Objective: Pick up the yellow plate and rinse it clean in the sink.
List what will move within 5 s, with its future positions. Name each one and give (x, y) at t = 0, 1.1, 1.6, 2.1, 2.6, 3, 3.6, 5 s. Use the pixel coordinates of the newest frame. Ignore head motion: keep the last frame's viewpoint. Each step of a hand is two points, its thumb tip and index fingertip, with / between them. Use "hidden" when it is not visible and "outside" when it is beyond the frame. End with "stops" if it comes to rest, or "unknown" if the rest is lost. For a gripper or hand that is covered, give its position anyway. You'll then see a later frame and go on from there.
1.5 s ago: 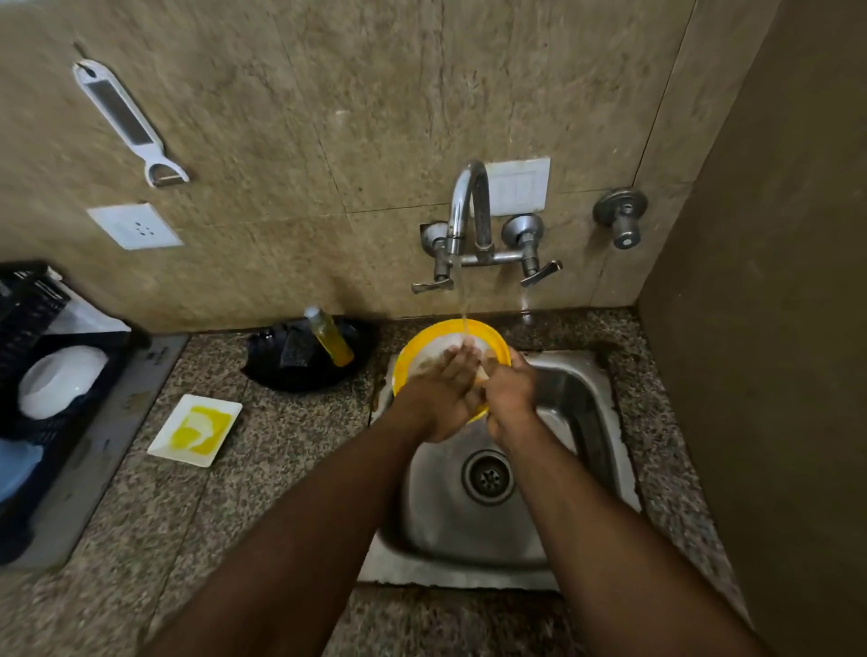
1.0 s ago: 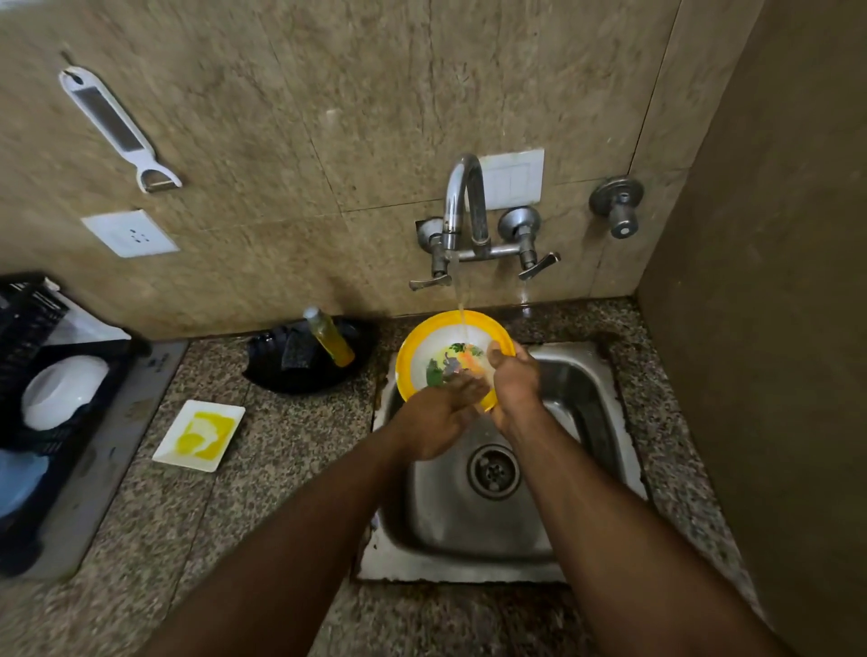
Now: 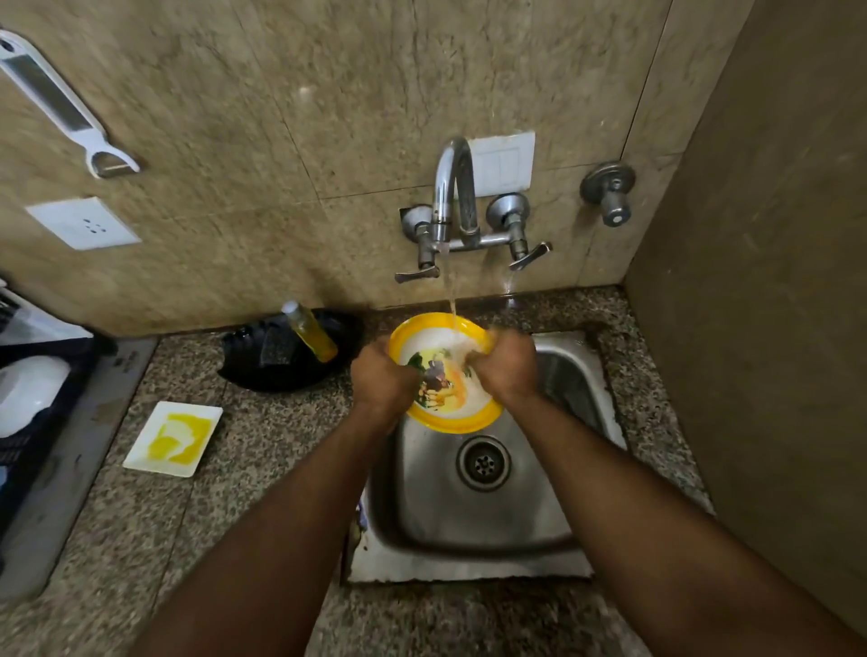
yellow-rimmed round plate: (446, 373) (479, 376) (465, 352) (457, 341) (450, 354) (451, 360) (468, 355) (448, 335)
left hand: (420, 373)/(406, 354) (460, 340)/(439, 372) (463, 364)/(449, 371) (427, 332)/(446, 351) (420, 347)/(423, 370) (430, 369)/(431, 383) (425, 345)/(446, 359) (413, 310)/(428, 315)
right hand: (461, 354)/(481, 351) (504, 333)/(513, 328) (501, 340)/(522, 311) (428, 367)/(428, 332) (450, 389)/(463, 357) (452, 391)/(473, 354) (469, 391)/(471, 377) (489, 365)/(491, 346)

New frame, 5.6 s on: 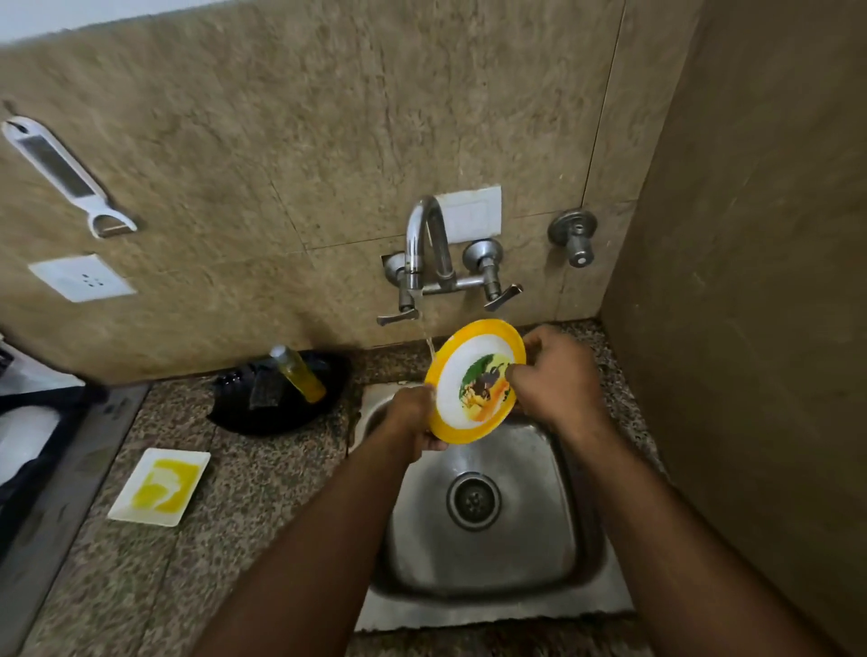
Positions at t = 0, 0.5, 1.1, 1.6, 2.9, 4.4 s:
yellow-rimmed round plate: (475, 381) (441, 384) (430, 396) (431, 395) stops
left hand: (432, 389)/(444, 400) (410, 349)/(435, 367) (413, 349)/(440, 351) (411, 331)/(441, 348) (401, 320)/(444, 334) (384, 367)/(392, 373)
right hand: (511, 375)/(519, 361) (470, 437)/(461, 400) (425, 337)/(428, 326) (436, 324)/(429, 338) (422, 332)/(423, 337) (453, 346)/(449, 362)

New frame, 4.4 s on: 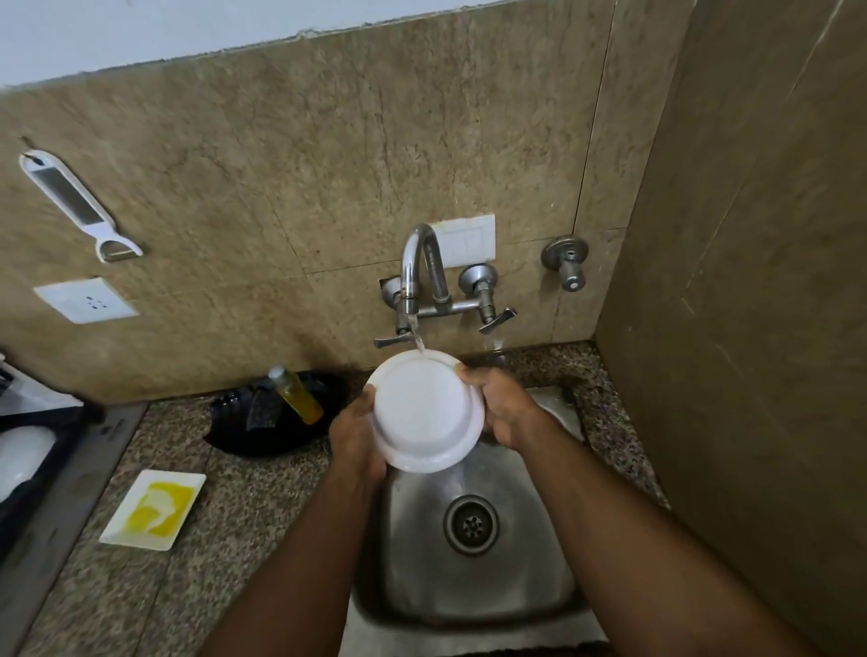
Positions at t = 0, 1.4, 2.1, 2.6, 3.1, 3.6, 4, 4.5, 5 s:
yellow-rimmed round plate: (425, 410) (437, 405) (457, 374) (442, 401) (434, 411) (442, 408) (445, 400) (469, 424) (458, 384)
left hand: (381, 389)/(389, 394) (423, 362)/(443, 373) (430, 373)/(410, 353) (396, 368)/(432, 396) (392, 403)/(409, 414) (396, 399)/(409, 401) (401, 370)/(413, 372) (413, 445)/(427, 450) (412, 416)/(412, 404)
right hand: (449, 367)/(446, 383) (439, 372)/(436, 374) (476, 362)/(479, 365) (450, 393)/(444, 390) (469, 415)/(467, 376) (480, 369)/(482, 344) (483, 412)/(479, 402) (519, 408)/(504, 409) (501, 379)/(495, 334)

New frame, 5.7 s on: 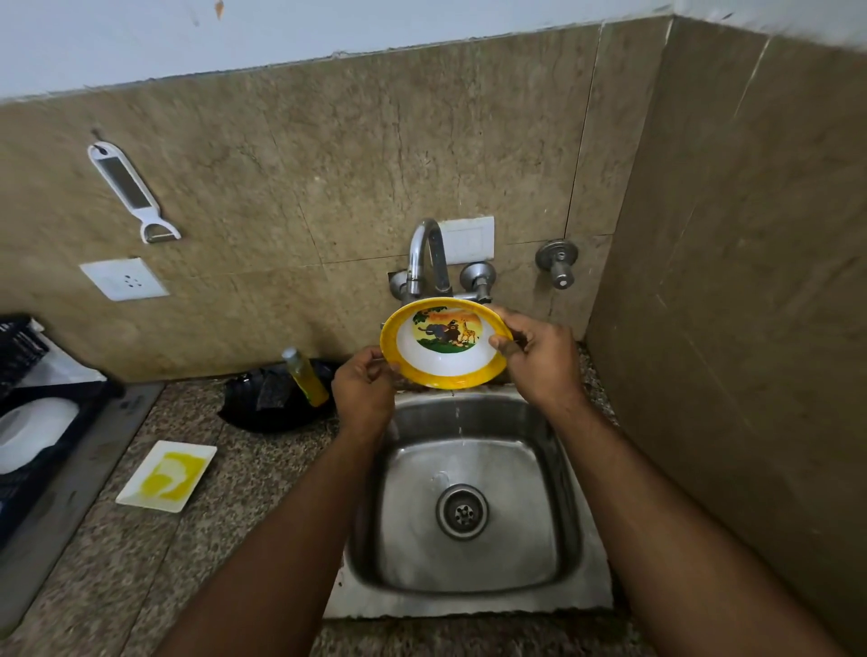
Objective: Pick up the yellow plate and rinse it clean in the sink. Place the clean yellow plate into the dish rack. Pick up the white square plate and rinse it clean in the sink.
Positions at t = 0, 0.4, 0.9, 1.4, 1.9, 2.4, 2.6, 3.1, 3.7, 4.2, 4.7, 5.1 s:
yellow-rimmed round plate: (446, 343) (443, 341) (439, 362) (353, 363) (193, 437) outside outside outside outside stops
white square plate: (167, 475) (167, 475) (167, 475) (167, 475) (167, 475) (167, 475) (167, 475) (167, 475) (167, 475) (167, 475) (186, 477) (285, 438)
left hand: (396, 369)/(400, 355) (393, 367)/(395, 352) (394, 392)/(395, 381) (285, 383)/(289, 378) (115, 470)/(109, 462) outside outside outside outside (51, 451)/(66, 444) (141, 465)/(149, 484) (240, 410)/(261, 426)
right hand: (494, 338)/(490, 306) (492, 339)/(488, 303) (483, 360)/(480, 326) (403, 354)/(389, 387) (239, 432)/(224, 434) outside outside outside outside (112, 449)/(114, 453) (212, 470)/(219, 465) (321, 437)/(317, 434)

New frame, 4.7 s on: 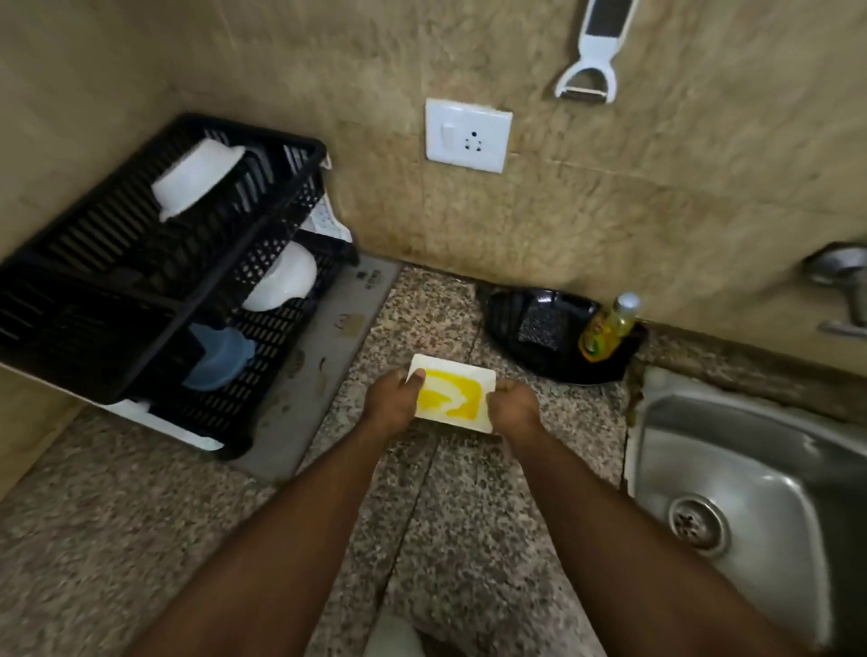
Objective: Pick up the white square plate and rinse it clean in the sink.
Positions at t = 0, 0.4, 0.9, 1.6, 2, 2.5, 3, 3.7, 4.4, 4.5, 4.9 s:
white square plate: (451, 393) (620, 413) outside outside (825, 400) (826, 402) (854, 406) (841, 375) outside outside (860, 359)
left hand: (422, 370)/(416, 387) (595, 367)/(597, 388) (858, 376)/(848, 404) outside/(846, 381) (833, 351)/(828, 396) (844, 357)/(824, 399) outside/(834, 390) (859, 335)/(800, 353) outside/(858, 358) outside/(834, 346) outside/(838, 356)
right hand: (489, 400)/(485, 392) (678, 433)/(673, 427) outside outside outside/(865, 374) (866, 385)/outside outside outside outside outside outside

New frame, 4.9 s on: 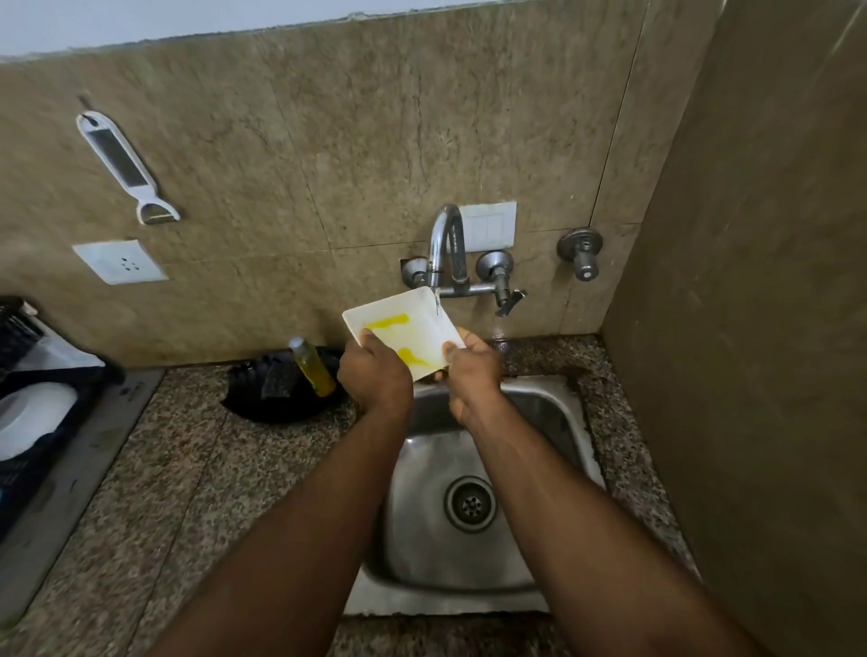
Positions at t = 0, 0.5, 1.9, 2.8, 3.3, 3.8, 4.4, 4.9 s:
white square plate: (404, 336) (434, 349) (419, 350) (405, 333) (401, 327) (408, 326) (403, 326) (398, 321)
left hand: (359, 326)/(370, 340) (399, 307)/(424, 327) (388, 319)/(383, 335) (370, 306)/(370, 325) (362, 312)/(373, 326) (370, 321)/(375, 324) (371, 309)/(389, 331) (368, 325)/(380, 331)
right hand: (446, 347)/(443, 335) (459, 316)/(453, 325) (445, 359)/(434, 342) (443, 349)/(436, 339) (442, 348)/(438, 344) (451, 332)/(446, 353) (432, 343)/(427, 317) (434, 351)/(431, 327)

